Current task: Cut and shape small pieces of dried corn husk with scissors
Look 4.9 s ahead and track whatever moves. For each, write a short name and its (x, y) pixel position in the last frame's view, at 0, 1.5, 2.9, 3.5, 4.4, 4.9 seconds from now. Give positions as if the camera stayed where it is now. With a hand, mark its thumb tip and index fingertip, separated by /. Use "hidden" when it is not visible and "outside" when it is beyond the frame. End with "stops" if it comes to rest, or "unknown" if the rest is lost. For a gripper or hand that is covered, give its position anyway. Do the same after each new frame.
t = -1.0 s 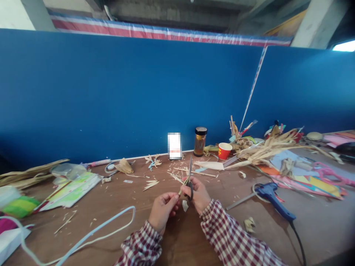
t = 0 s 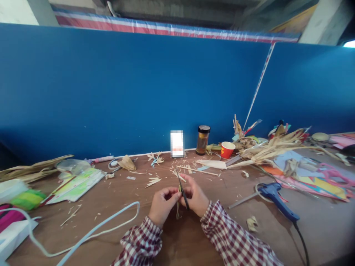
black-handled scissors: (183, 191) (191, 181) (192, 179) (193, 179) (175, 198) (175, 198)
thin corn husk strip: (178, 201) (185, 194) (182, 189) (181, 190) (166, 184) (167, 185)
left hand: (182, 192)/(181, 193) (185, 194)/(185, 196) (184, 195)/(182, 196) (183, 195)/(182, 196) (169, 184)/(167, 187) (171, 185)/(170, 189)
right hand: (177, 200)/(180, 176) (183, 187)/(184, 175) (183, 186)/(186, 176) (184, 185)/(187, 176) (172, 207)/(173, 206) unknown

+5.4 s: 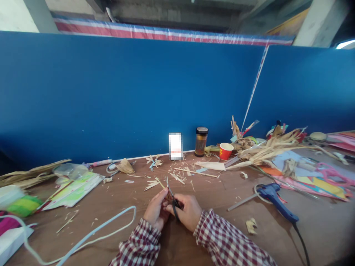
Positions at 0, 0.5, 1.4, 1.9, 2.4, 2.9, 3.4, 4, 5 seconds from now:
black-handled scissors: (173, 201) (173, 201) (188, 187) (190, 185) (194, 180) (177, 201) (187, 188) (190, 182) (175, 199)
thin corn husk strip: (165, 188) (165, 188) (175, 190) (175, 192) (169, 187) (166, 188) (173, 190) (177, 194) (163, 187)
left hand: (169, 188)/(169, 193) (168, 188)/(169, 192) (178, 193)/(177, 199) (179, 194)/(176, 202) (173, 190)/(171, 194) (171, 189)/(170, 191) (179, 193)/(177, 198) (181, 196)/(180, 203) (168, 188)/(167, 192)

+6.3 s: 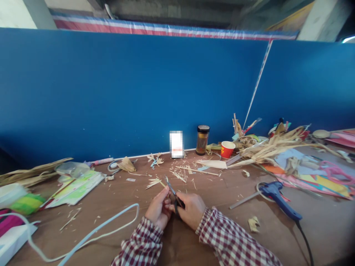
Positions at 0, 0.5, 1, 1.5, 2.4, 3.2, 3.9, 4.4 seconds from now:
black-handled scissors: (176, 198) (176, 198) (176, 196) (177, 196) (176, 195) (190, 187) stops
thin corn husk strip: (165, 187) (165, 187) (165, 186) (166, 186) (166, 186) (177, 189) stops
left hand: (168, 187)/(169, 191) (169, 186)/(169, 191) (171, 187)/(170, 192) (171, 188)/(170, 191) (171, 187)/(170, 191) (181, 192)/(180, 197) stops
right hand: (173, 204)/(178, 205) (173, 204)/(177, 205) (175, 204)/(178, 203) (174, 204)/(178, 205) (174, 204)/(178, 204) (180, 192)/(182, 182) (184, 189)/(185, 181) (180, 191)/(183, 183)

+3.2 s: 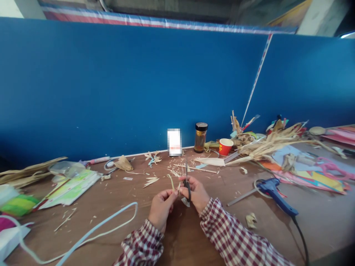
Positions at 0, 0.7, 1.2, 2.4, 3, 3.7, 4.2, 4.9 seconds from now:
black-handled scissors: (187, 185) (188, 182) (186, 184) (174, 192) stops
thin corn husk strip: (174, 187) (174, 188) (174, 187) (161, 183) stops
left hand: (178, 190)/(178, 195) (178, 191)/(175, 197) (179, 190)/(177, 195) (166, 185)/(165, 186) stops
right hand: (178, 190)/(180, 180) (182, 187)/(182, 179) (177, 190)/(180, 181) (174, 203)/(175, 197) stops

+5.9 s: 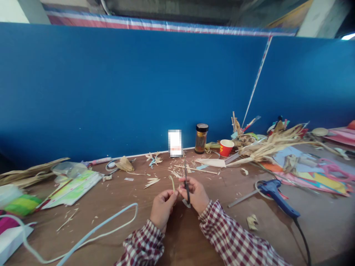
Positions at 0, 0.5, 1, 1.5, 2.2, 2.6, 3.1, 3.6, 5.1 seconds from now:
black-handled scissors: (186, 185) (189, 183) (195, 178) (189, 183) (193, 176) (189, 183) (187, 185) stops
thin corn husk strip: (175, 187) (176, 187) (172, 188) (179, 192) (182, 191) (175, 184) (177, 189) (176, 189) (166, 181)
left hand: (179, 190)/(178, 197) (180, 191)/(177, 199) (176, 189)/(177, 191) (180, 191)/(183, 199) (182, 195)/(178, 184) (176, 192)/(171, 180) (178, 191)/(175, 184) (176, 189)/(175, 188) (176, 194)/(174, 178)
right hand: (178, 190)/(180, 181) (182, 188)/(182, 180) (188, 179)/(190, 171) (181, 187)/(182, 179) (185, 180)/(187, 174) (183, 186)/(184, 173) (179, 190)/(180, 178) (181, 190)/(179, 177) (179, 193)/(178, 181)

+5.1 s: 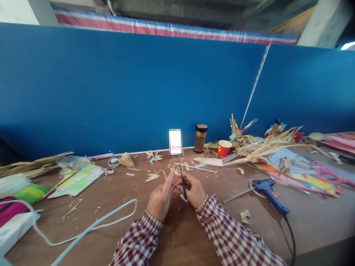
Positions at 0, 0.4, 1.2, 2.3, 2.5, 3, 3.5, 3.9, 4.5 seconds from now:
black-handled scissors: (183, 182) (184, 183) (191, 174) (186, 177) (186, 177) (192, 173) stops
thin corn husk strip: (166, 176) (167, 177) (175, 191) (178, 191) (179, 190) (183, 184) (183, 184) (184, 185) (182, 182)
left hand: (174, 188)/(173, 173) (177, 189)/(178, 179) (175, 184)/(176, 184) (182, 189)/(182, 191) (182, 190)/(182, 191) (182, 190)/(184, 190) (181, 187)/(182, 191) (183, 191)/(184, 193) (175, 184)/(174, 190)
right hand: (178, 187)/(177, 176) (178, 187)/(177, 177) (183, 177)/(184, 172) (179, 184)/(181, 175) (179, 185)/(181, 175) (184, 178)/(186, 171) (185, 176)/(187, 169) stops

